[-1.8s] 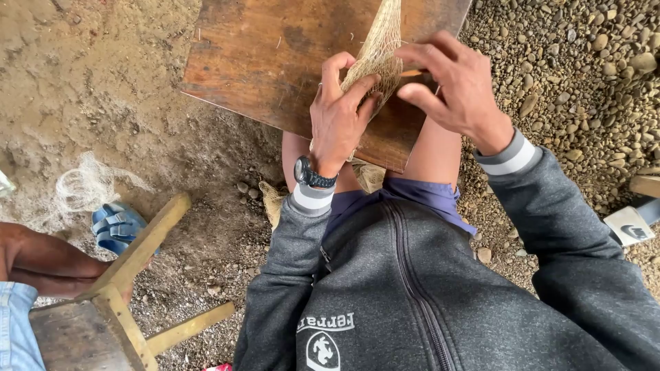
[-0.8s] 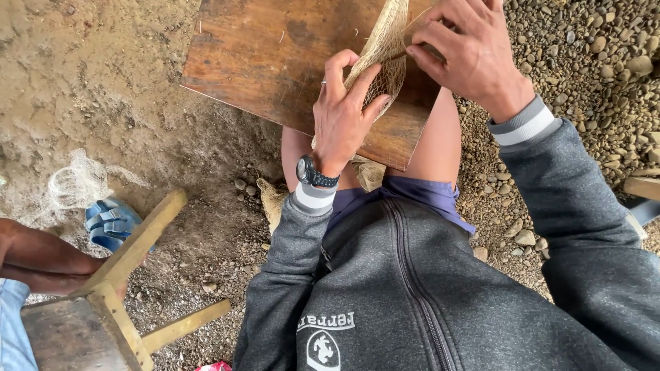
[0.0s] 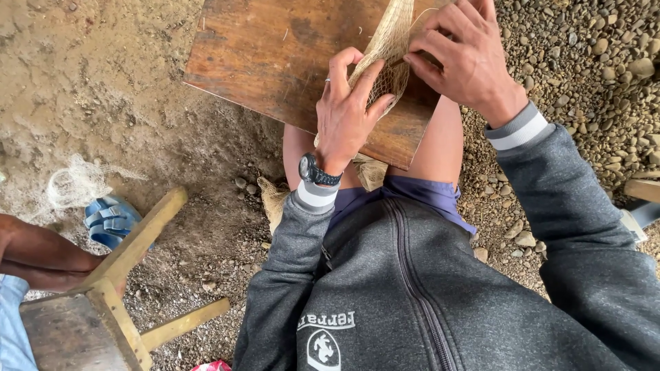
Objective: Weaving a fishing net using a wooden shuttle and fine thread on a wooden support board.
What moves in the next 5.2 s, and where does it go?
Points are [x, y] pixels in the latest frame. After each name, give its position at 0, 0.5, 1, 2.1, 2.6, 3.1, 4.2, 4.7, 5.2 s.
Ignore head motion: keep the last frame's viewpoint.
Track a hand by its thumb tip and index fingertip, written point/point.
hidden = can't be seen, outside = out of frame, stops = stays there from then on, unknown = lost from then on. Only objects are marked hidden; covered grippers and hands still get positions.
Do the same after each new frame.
beige fishing net: [386, 57] [377, 62] [383, 57] [390, 59] [389, 57] [394, 55] [392, 59] [341, 134] [389, 45]
thin wooden netting shuttle: [404, 59] [400, 73] [406, 83] [587, 175] [535, 200] hidden hidden outside [393, 83]
left hand: [392, 96]/[377, 63] [390, 88]/[354, 37] [387, 102]/[381, 84] [449, 110]/[422, 75] [431, 89]/[419, 77] [411, 84]/[412, 77] [389, 76]/[388, 71] [400, 73]/[397, 68] [372, 64]/[375, 68]
right hand: [403, 48]/[416, 47] [397, 84]/[397, 53] [396, 84]/[396, 83] [592, 186]/[575, 164] [513, 195]/[504, 191] [447, 158]/[443, 143] unknown

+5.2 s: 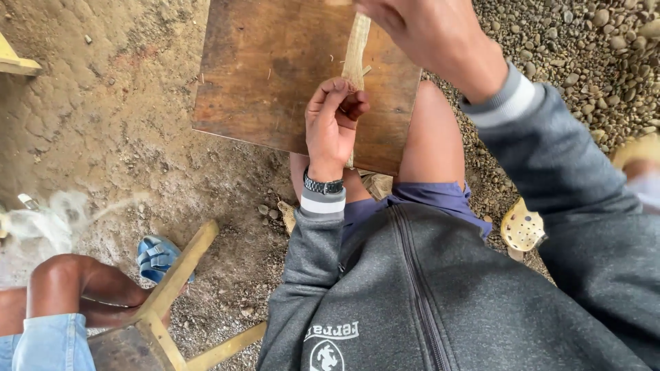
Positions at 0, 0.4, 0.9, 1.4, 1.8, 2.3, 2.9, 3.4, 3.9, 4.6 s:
beige fishing net: [354, 66] [352, 70] [350, 70] [342, 67] [337, 65] [340, 69] [342, 66] stops
thin wooden netting shuttle: [348, 101] [394, 134] [389, 126] [358, 80] [360, 106] [348, 82] [334, 21] [365, 57] [363, 60] [384, 76]

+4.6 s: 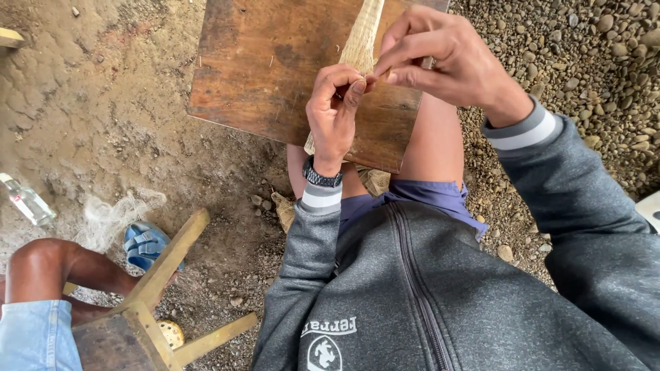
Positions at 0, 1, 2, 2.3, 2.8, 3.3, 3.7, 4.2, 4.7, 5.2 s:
beige fishing net: [357, 57] [365, 58] [343, 62] [344, 61] [345, 60] [339, 60] [339, 65] [351, 61] stops
thin wooden netting shuttle: [397, 68] [385, 227] [390, 88] [381, 79] [365, 73] [347, 78] [378, 78] [430, 76] [456, 71] [485, 66]
left hand: [360, 84]/[364, 81] [370, 89]/[374, 84] [328, 87]/[328, 78] [329, 89]/[330, 80] [320, 83]/[328, 79] [324, 84]/[333, 80] [322, 86]/[328, 83] [351, 81]/[344, 71] [366, 84]/[358, 71] [363, 85]/[358, 76]
right hand: [386, 80]/[378, 72] [380, 220]/[367, 220] [390, 86]/[393, 81] [381, 77]/[383, 73] [370, 67]/[367, 61] [355, 104]/[341, 107] [382, 107]/[368, 109] [447, 74]/[433, 65] [483, 67]/[475, 61] [529, 59]/[522, 57]

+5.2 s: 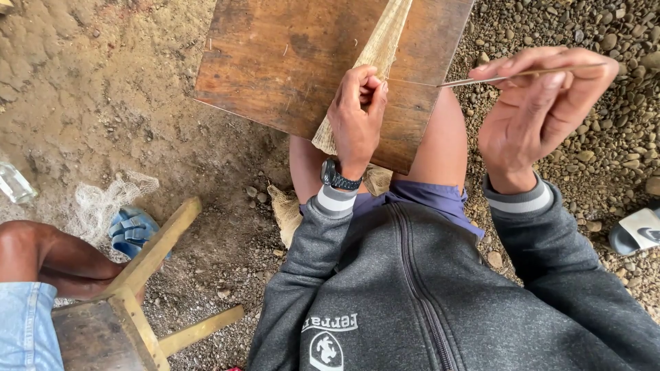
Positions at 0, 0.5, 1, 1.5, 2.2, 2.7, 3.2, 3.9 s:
beige fishing net: [373, 58] [378, 59] [374, 58] [363, 49] [378, 53] [378, 54] [378, 53] [400, 52]
thin wooden netting shuttle: [516, 75] [538, 109] [490, 102] [462, 99] [432, 118] [409, 132] [403, 112] [436, 98]
left hand: [380, 84]/[376, 75] [384, 86]/[391, 77] [384, 81]/[384, 78] [364, 73]/[365, 74] [374, 79]/[373, 79] [373, 80]/[372, 79] [379, 82]/[380, 82] [389, 76]/[395, 66]
right hand: [561, 72]/[554, 69] [565, 110]/[562, 107] [446, 186]/[438, 187] [463, 107]/[464, 96] [504, 93]/[476, 95] [401, 102]/[400, 104] [396, 97]/[396, 100] [438, 84]/[432, 86]

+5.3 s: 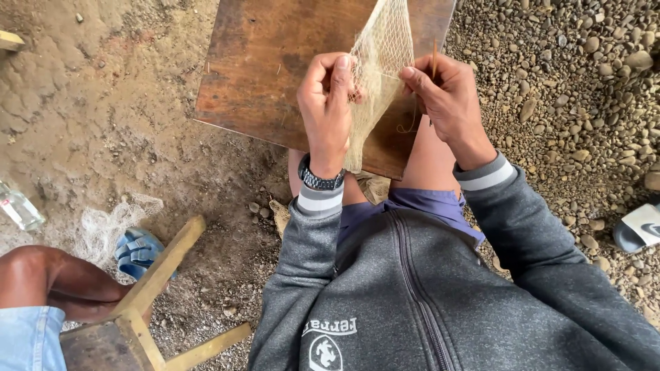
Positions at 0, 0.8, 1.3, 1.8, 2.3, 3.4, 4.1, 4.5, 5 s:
beige fishing net: [377, 74] [403, 87] [403, 89] [409, 90] [409, 90] [400, 86] [413, 87] stops
thin wooden netting shuttle: [433, 74] [453, 107] [452, 108] [457, 108] [457, 108] [454, 99] [475, 104] [472, 104] [469, 95]
left hand: [342, 60]/[354, 63] [362, 75]/[371, 82] [364, 76]/[372, 82] [374, 78]/[379, 86] [371, 79]/[376, 87] [369, 78]/[373, 89] [372, 76]/[375, 87] [377, 76]/[375, 83] [370, 99]/[401, 86]
right hand: [404, 69]/[407, 79] [433, 86]/[442, 86] [438, 86]/[445, 89] [444, 87]/[451, 95] [444, 89]/[451, 96] [428, 90]/[434, 96] [462, 76]/[467, 86] [462, 76]/[464, 86] [455, 75]/[456, 85]

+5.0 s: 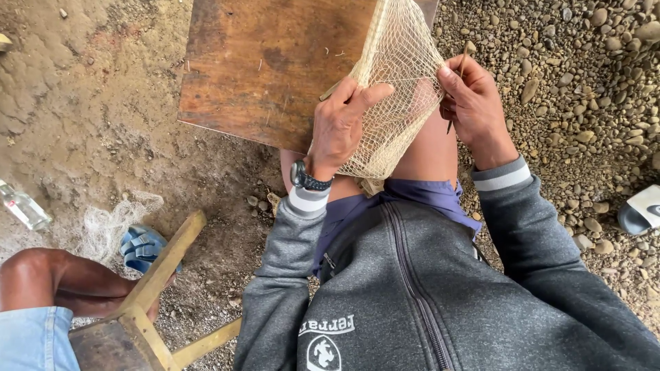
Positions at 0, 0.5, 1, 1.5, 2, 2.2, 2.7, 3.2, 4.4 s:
beige fishing net: [399, 82] [382, 83] [366, 83] [363, 80] [359, 80] [358, 79] [356, 80] [354, 79] [328, 95]
thin wooden netting shuttle: [458, 89] [449, 84] [423, 104] [397, 124] [400, 109] [399, 109] [394, 108] [392, 108] [343, 38]
left hand: [355, 97]/[384, 83] [360, 97]/[387, 85] [351, 97]/[386, 88] [362, 103]/[358, 101] [359, 102]/[368, 98] [360, 103]/[368, 98] [359, 102]/[367, 97] [357, 101]/[366, 98] [315, 92]/[306, 62]
right hand: [441, 68]/[444, 79] [428, 66]/[432, 78] [489, 30]/[450, 33] [377, 95]/[379, 104] [376, 87]/[386, 105] [375, 87]/[383, 104] [373, 88]/[379, 101] [374, 87]/[378, 100] [328, 49]/[337, 58]

